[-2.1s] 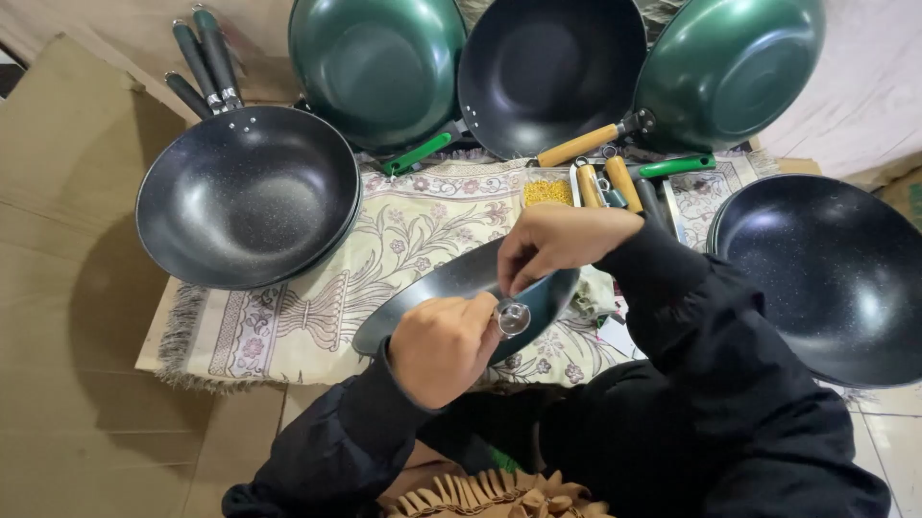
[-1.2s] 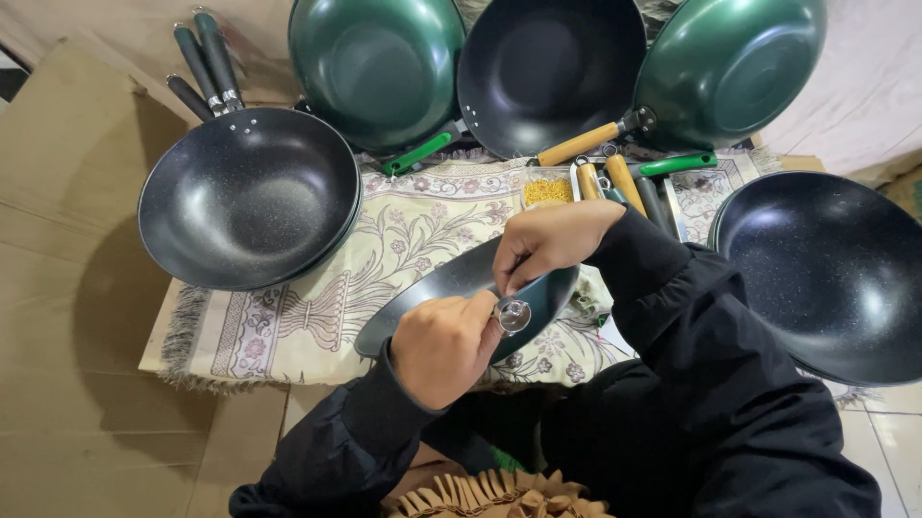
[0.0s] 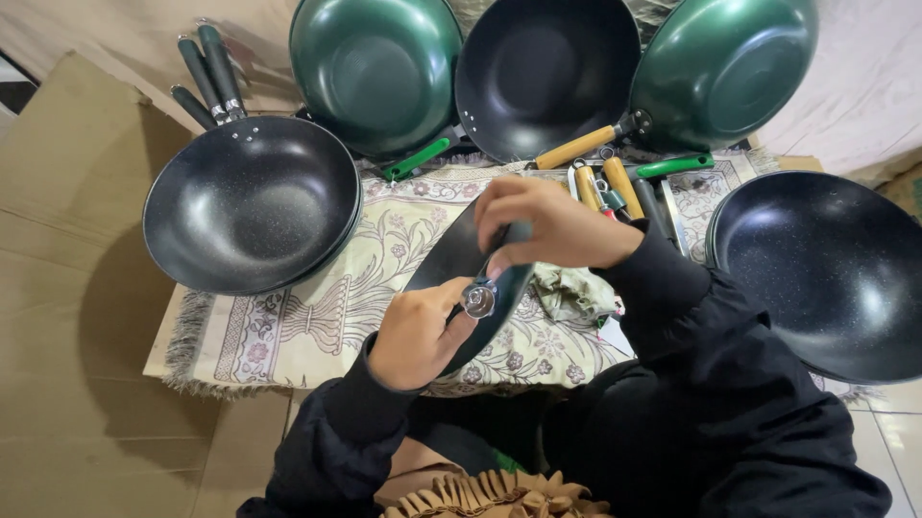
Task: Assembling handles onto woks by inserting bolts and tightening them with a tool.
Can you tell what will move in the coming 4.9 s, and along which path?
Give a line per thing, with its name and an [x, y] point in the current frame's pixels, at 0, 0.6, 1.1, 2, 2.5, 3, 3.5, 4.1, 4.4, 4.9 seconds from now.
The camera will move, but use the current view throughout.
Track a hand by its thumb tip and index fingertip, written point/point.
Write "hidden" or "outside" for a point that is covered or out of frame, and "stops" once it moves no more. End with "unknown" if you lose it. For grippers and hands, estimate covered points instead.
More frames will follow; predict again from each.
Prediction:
green wok with black interior: [461, 276] [461, 257] [452, 254] stops
small metal nut: hidden hidden hidden hidden hidden hidden hidden [519, 204] [502, 260] [487, 273]
right hand: [485, 281]/[477, 250] [554, 225]/[551, 223] [539, 245]/[541, 239] [544, 246]/[547, 240] [545, 252]/[540, 244] [547, 240]/[552, 238] [546, 246]/[547, 240] [526, 212]/[533, 199] [508, 261]/[507, 253] [492, 275]/[493, 274]

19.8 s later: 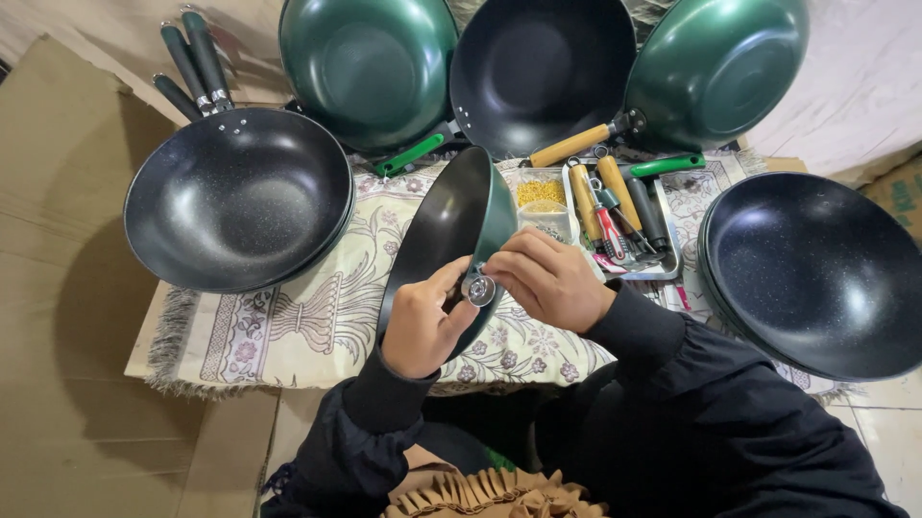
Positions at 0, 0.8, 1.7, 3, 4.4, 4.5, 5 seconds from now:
round metal handle bracket: [480, 289] [498, 283] [501, 271] [502, 273] [496, 271] [490, 269] [485, 264]
left hand: [477, 293]/[482, 262] [499, 320]/[477, 249] [476, 297]/[473, 305] [480, 295]/[473, 304] [477, 296]/[455, 306] [474, 289]/[456, 306] [471, 287]/[453, 305]
right hand: [493, 266]/[487, 261] [497, 264]/[480, 255] [503, 257]/[475, 258] [493, 260]/[483, 268] [505, 247]/[479, 256] [489, 255]/[479, 241] [495, 253]/[497, 251]

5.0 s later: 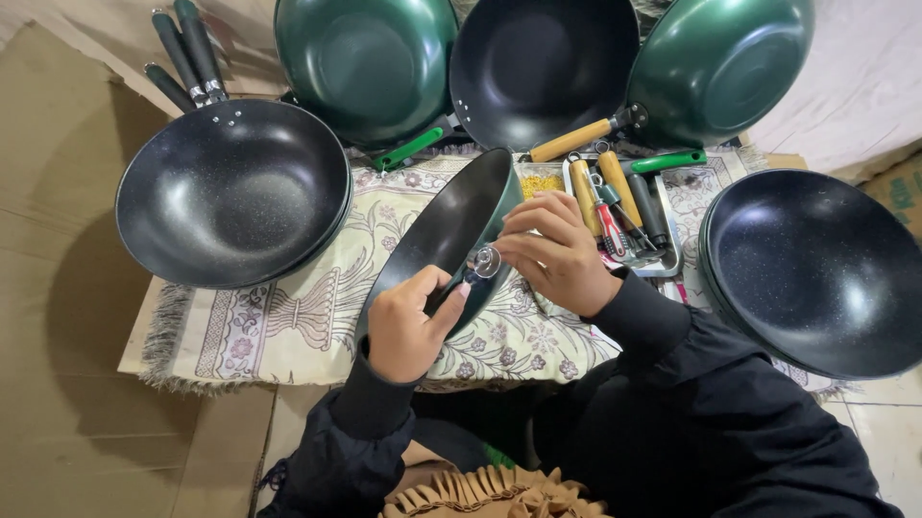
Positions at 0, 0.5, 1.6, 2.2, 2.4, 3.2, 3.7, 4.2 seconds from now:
right hand: [495, 249]/[497, 247] [499, 242]/[491, 247] [501, 246]/[493, 242] [503, 247]/[493, 246] [498, 248]/[491, 242] [549, 179]/[551, 176] [546, 219]/[546, 223] [541, 225]/[542, 227]

